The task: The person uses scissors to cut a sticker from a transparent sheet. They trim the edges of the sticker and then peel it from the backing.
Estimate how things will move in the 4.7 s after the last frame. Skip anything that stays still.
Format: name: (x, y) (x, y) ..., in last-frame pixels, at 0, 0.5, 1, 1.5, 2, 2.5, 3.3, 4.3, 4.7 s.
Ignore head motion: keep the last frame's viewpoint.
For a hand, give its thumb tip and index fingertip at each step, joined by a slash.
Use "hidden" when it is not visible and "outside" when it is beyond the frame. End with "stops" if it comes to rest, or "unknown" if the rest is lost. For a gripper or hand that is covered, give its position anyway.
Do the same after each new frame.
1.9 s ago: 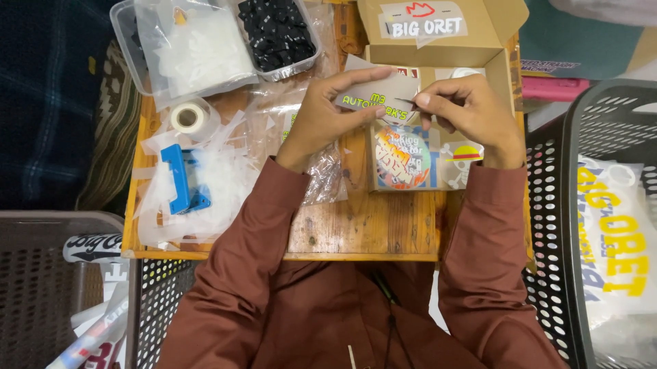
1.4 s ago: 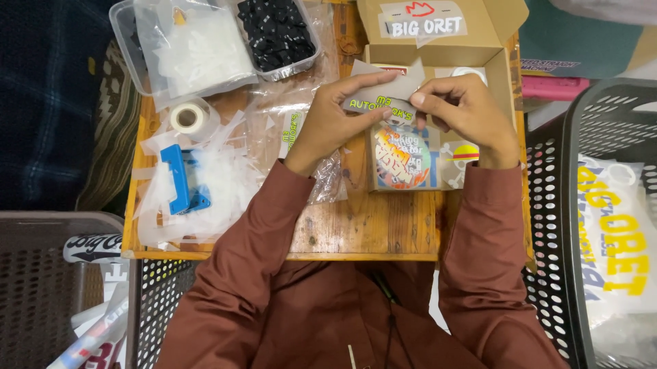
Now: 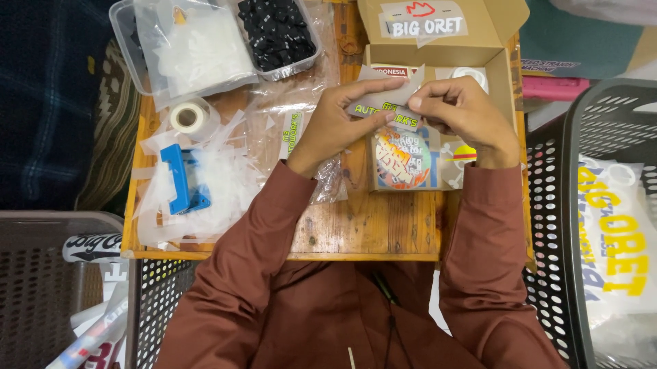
green-lettered M3 Autowork's sticker: (387, 111) (389, 113) (389, 113) (391, 115) (394, 116) (402, 112) (403, 121) (405, 127) (405, 128)
pink-handled snip scissors: (411, 107) (409, 107) (406, 106) (404, 106) (403, 106) (409, 104) (408, 114) (403, 115) (401, 117)
left hand: (392, 115)/(400, 79) (396, 121)/(403, 80) (396, 120)/(401, 78) (399, 122)/(404, 79) (400, 123)/(404, 77) (377, 112)/(387, 83) (383, 126)/(391, 90) (385, 131)/(396, 96) (386, 132)/(396, 98)
right hand: (413, 104)/(410, 112) (410, 106)/(411, 114) (410, 102)/(409, 110) (405, 102)/(405, 111) (403, 102)/(404, 112) (410, 99)/(410, 111) (409, 110)/(408, 114) (401, 113)/(399, 116) (401, 114)/(399, 119)

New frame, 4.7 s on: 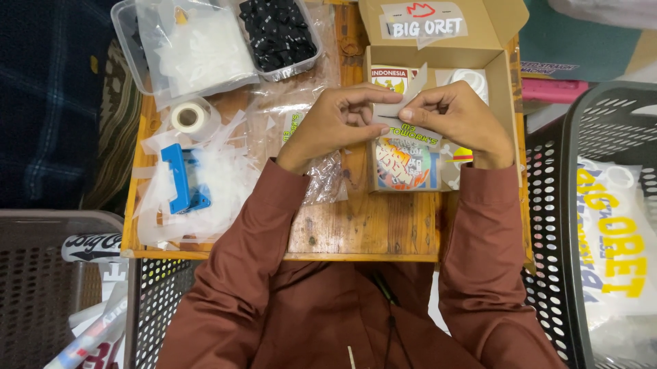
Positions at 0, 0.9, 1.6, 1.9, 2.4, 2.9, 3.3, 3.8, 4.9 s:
green-lettered M3 Autowork's sticker: (407, 129) (402, 119) (308, 85) (280, 115) (307, 147) (305, 197) (290, 277) (292, 278) (361, 103)
pink-handled snip scissors: (402, 118) (419, 113) (425, 85) (420, 84) (424, 95) (366, 146) (301, 150) (214, 164) (414, 65)
translucent sheet offcut strip: hidden hidden hidden hidden hidden hidden (254, 156) (207, 192) hidden
left hand: (387, 133)/(398, 98) (379, 126)/(388, 86) (290, 96)/(292, 63) (263, 129)/(260, 94) (287, 159)/(288, 128) (288, 202)/(297, 172) (271, 278)/(279, 243) (272, 281)/(281, 254) (352, 120)/(357, 91)
right hand: (402, 115)/(400, 119) (415, 112)/(413, 116) (425, 84)/(426, 94) (420, 86)/(424, 96) (404, 99)/(405, 98) (352, 164)/(352, 157) (289, 163)/(304, 167) (209, 182)/(222, 184) (376, 86)/(394, 72)

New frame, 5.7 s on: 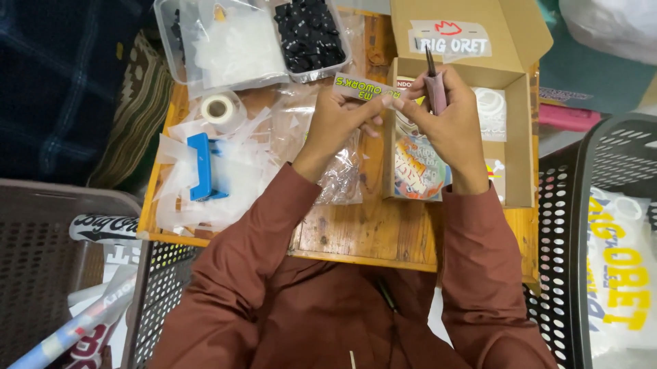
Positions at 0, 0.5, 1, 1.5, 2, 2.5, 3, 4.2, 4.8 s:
green-lettered M3 Autowork's sticker: (366, 90) (340, 75) (341, 71) (343, 71) (345, 78) (348, 83) stops
pink-handled snip scissors: (434, 86) (405, 98) (385, 117) stops
left hand: (389, 100)/(390, 101) (369, 79)/(357, 81) (366, 78)/(356, 78) (367, 78)/(358, 77) (368, 84)/(352, 53) (373, 87)/(352, 56) stops
right hand: (396, 100)/(416, 88) (406, 90)/(391, 97) (390, 98)/(368, 107) (391, 97)/(371, 106) (385, 96)/(375, 115) (385, 96)/(378, 124) (385, 96)/(376, 120) stops

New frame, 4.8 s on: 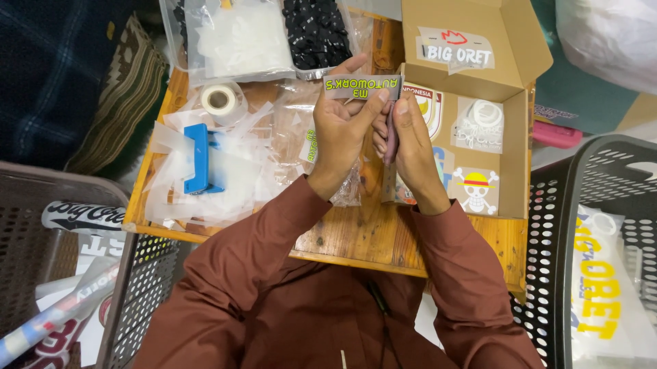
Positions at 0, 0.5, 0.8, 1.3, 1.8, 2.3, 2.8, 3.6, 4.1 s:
green-lettered M3 Autowork's sticker: (361, 87) (357, 85) (304, 96) (305, 129) (318, 138) (318, 146) stops
pink-handled snip scissors: (393, 123) (392, 126) (422, 133) (358, 134) (332, 129) (353, 121) (380, 106) (353, 90) (343, 83)
left hand: (385, 93)/(364, 61) (379, 92)/(360, 58) (329, 112)/(315, 73) (299, 146)/(292, 108) (308, 154)/(308, 118) (339, 120)/(347, 99) (387, 119)/(386, 88) (364, 96)/(362, 70) (355, 89)/(352, 63)
right hand: (400, 102)/(386, 121) (400, 102)/(383, 119) (424, 105)/(407, 105) (353, 149)/(358, 133) (339, 161)/(335, 151) (348, 135)/(346, 119) (408, 104)/(404, 84) (415, 134)/(413, 137) (370, 141)/(363, 149)

